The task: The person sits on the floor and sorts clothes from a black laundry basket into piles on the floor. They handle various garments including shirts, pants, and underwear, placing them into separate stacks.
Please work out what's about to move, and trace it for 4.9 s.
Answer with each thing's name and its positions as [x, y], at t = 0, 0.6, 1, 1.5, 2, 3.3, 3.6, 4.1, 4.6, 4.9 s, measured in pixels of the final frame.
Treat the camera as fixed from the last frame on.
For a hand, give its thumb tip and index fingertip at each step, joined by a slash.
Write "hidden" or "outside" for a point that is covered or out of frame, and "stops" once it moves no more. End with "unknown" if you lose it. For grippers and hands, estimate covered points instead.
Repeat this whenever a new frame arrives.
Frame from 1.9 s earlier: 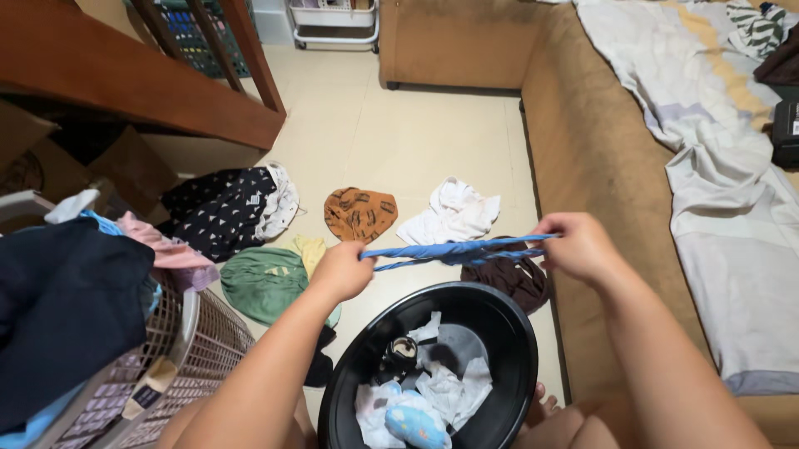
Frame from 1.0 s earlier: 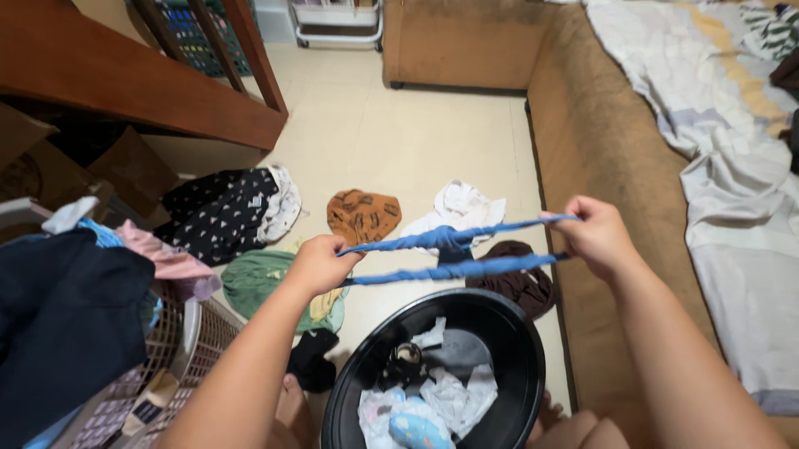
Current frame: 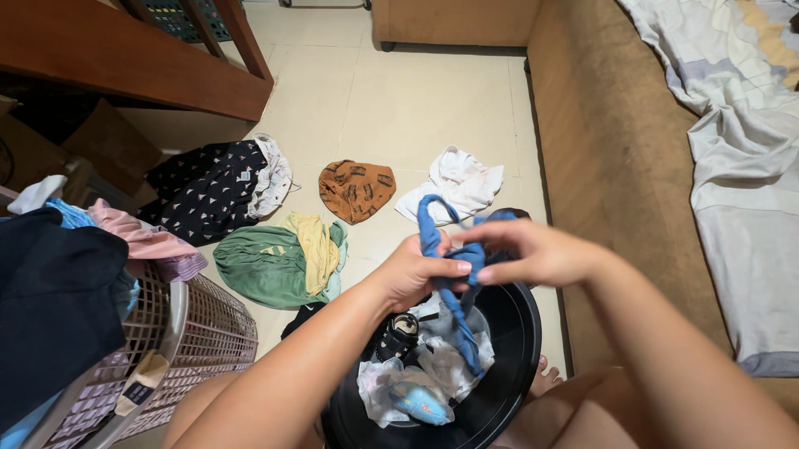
blue underwear: [457, 272] [516, 278] [523, 228] [460, 242] [497, 213] [489, 230] stops
black plastic basin: [434, 372] [434, 372] [434, 372] [434, 372] [434, 372] [434, 372] [434, 372] [428, 344] [385, 211] outside
rolled light blue diaper: [419, 399] [419, 399] [419, 399] [419, 399] [419, 399] [422, 399] [418, 389] outside stops
crumpled white wipes: [452, 362] [452, 362] [452, 362] [452, 362] [452, 362] [452, 362] [436, 313] outside stops
left hand: [462, 266]/[445, 253] [420, 255]/[422, 238] [412, 277]/[419, 276] [462, 263]/[466, 252] [385, 232]/[376, 226] [394, 408]/[377, 369] [402, 404]/[400, 379] [364, 331]/[349, 309] [286, 208]/[270, 212] outside
right hand: [483, 270]/[460, 247] [506, 249]/[494, 253] [570, 170]/[557, 179] [477, 207]/[466, 192] [599, 161]/[592, 146] [440, 401]/[441, 397] [451, 374]/[457, 349] [494, 299]/[507, 273] [500, 111]/[509, 79] outside

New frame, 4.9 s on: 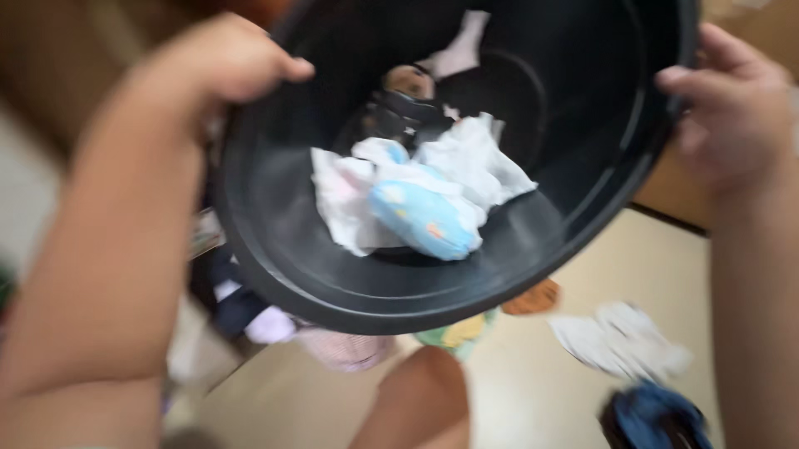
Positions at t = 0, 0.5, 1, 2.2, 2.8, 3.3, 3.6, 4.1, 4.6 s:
black plastic basin: [456, 143] [3, 442] [163, 435] [197, 371] [197, 371] [197, 371] [197, 371] [197, 371] hidden
dark navy shorts: [334, 215] [334, 215] [334, 215] [342, 235] [579, 413] [498, 333] [438, 319] [469, 291] [465, 417]
small plain white garment: hidden hidden hidden hidden [402, 374] [402, 374] [386, 362] [433, 323] outside
left hand: [308, 70]/[289, 74] outside outside [425, 283]/[442, 258] [510, 391]/[507, 373] [506, 296]/[498, 306] [456, 274]/[437, 281] [466, 238]/[454, 247] [534, 414]/[523, 340]
right hand: [661, 91]/[684, 22] [146, 331]/[116, 257] [240, 386]/[240, 353] [488, 273]/[469, 266] [750, 416]/[746, 400] [526, 407]/[520, 379] [397, 397]/[388, 389] [456, 340]/[452, 333] [625, 432]/[626, 396]

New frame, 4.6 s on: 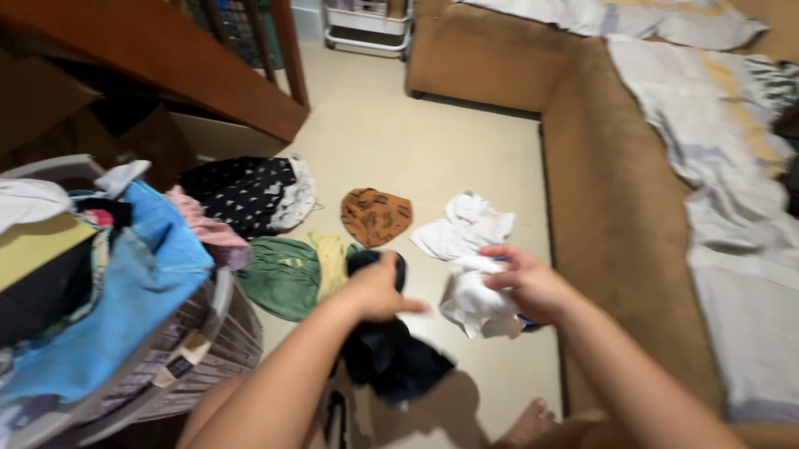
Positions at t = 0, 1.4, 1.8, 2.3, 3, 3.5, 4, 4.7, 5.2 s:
dark navy shorts: [387, 349] [442, 358] [394, 357] [357, 391] [370, 382] [366, 351] [370, 315] [432, 325] [506, 334]
small plain white garment: [479, 297] [467, 261] [474, 285] [463, 338] [463, 313] [443, 260] [423, 256] stops
left hand: [423, 311]/[390, 256] [427, 263]/[441, 263] [412, 270]/[409, 269] [400, 338]/[390, 342] [427, 321]/[406, 310] [356, 330]/[342, 298] [380, 249]/[384, 268] [425, 298]/[433, 281] [359, 258]/[352, 241]
right hand: [489, 281]/[481, 255] [466, 276]/[463, 255] [492, 285]/[459, 281] [506, 364]/[497, 345] [478, 297]/[487, 285] [463, 243]/[463, 235] [422, 307]/[403, 257] [469, 312]/[459, 269] [522, 291]/[514, 276]

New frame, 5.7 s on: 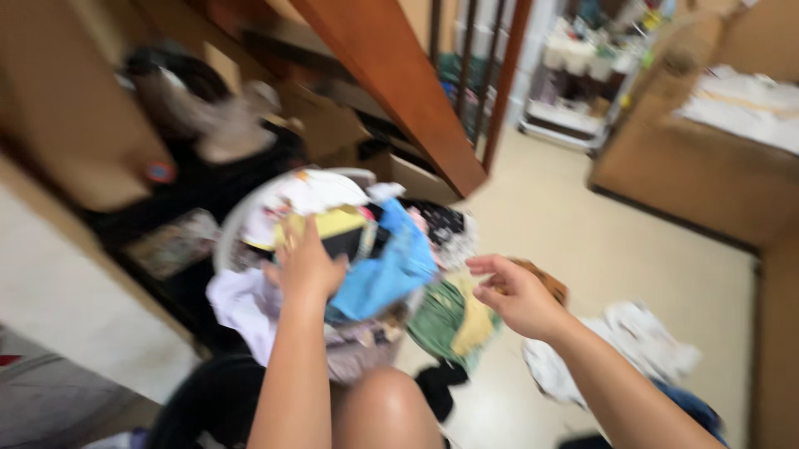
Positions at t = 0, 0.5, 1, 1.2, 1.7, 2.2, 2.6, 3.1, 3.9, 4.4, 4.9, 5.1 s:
white shirt with colorful print: [310, 195] [310, 195] [327, 187] [486, 222] [579, 383] [593, 356] [540, 331] [603, 360] outside [608, 424] [568, 333] [548, 351]
left hand: [349, 257]/[308, 209] [310, 278]/[305, 259] [318, 265]/[284, 238] [442, 267]/[394, 186] [526, 290]/[506, 296] [575, 357]/[571, 322] [533, 309]/[524, 282] [592, 374]/[608, 340] outside/[620, 433] [568, 404]/[561, 391] [530, 322]/[515, 299] [512, 317]/[491, 294]
right hand: [476, 291]/[468, 269] [341, 226]/[340, 180] [368, 175]/[367, 175] [525, 169]/[501, 166] [625, 403]/[625, 396] [618, 432]/[616, 391] outside/[559, 444] [655, 354]/[637, 335] outside/[594, 422] [617, 432]/[615, 399] [587, 334]/[596, 315] [559, 371]/[581, 348]

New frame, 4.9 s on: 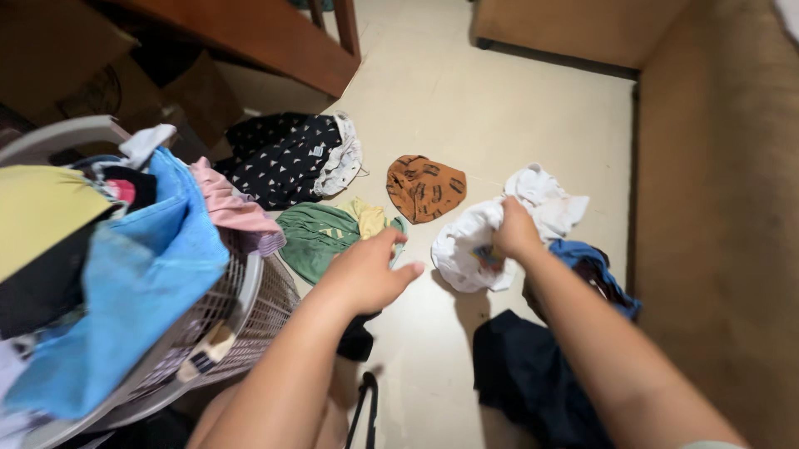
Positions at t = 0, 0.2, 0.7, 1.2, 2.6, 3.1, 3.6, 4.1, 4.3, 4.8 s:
white shirt with colorful print: [474, 247] [461, 251] [434, 275] outside stops
yellow bra bundle: [44, 218] [44, 218] [44, 218] [44, 218] [595, 446] [564, 378] [569, 379] outside [562, 404] [640, 279]
left hand: [418, 269]/[397, 238] [396, 267]/[370, 238] [404, 273]/[382, 251] [139, 178]/[33, 123] [626, 388]/[631, 259] [507, 296]/[485, 270] [457, 246]/[512, 257] [453, 325]/[493, 284] [459, 311]/[466, 283] [471, 285]/[459, 262]
right hand: [497, 231]/[503, 207] [479, 269]/[496, 239] [435, 333]/[434, 302] [398, 273]/[390, 241] [613, 322]/[588, 277] [550, 350]/[534, 290] [558, 362]/[524, 327] [548, 376]/[504, 318] [524, 373]/[515, 329] [647, 275]/[667, 254]

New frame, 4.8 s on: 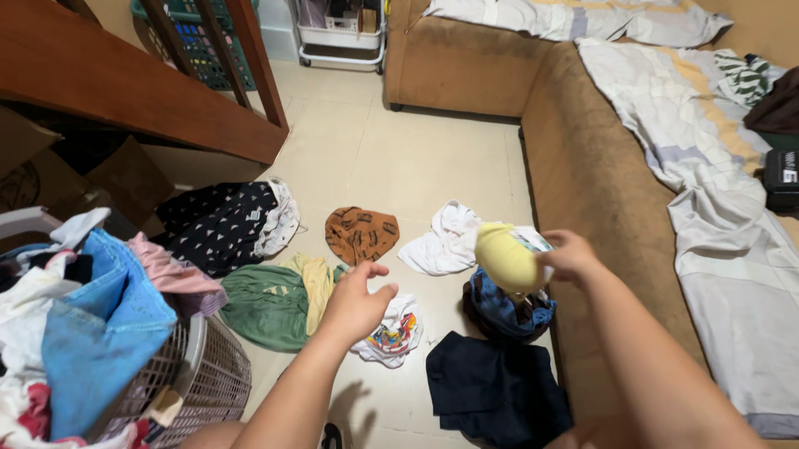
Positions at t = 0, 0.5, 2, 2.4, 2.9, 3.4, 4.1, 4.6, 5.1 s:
yellow bra bundle: [509, 257] [504, 298] stops
white garment with red trim: [44, 418] [44, 418] [436, 323] [442, 296] [386, 304] [393, 320] [539, 294] [540, 328] [557, 330]
left hand: [393, 289]/[382, 274] [287, 265]/[286, 249] [388, 307]/[383, 306] [432, 288]/[446, 285] [413, 256]/[441, 253] [412, 268]/[446, 272] [482, 332]/[476, 347] [493, 438]/[469, 421] [486, 431]/[489, 339]
right hand: [535, 259]/[547, 241] [414, 234]/[427, 198] [472, 262]/[475, 270] [415, 313]/[422, 314] [400, 329]/[414, 332] [471, 283]/[454, 274] [542, 225]/[526, 214] [531, 244]/[518, 235] [533, 258]/[524, 240]

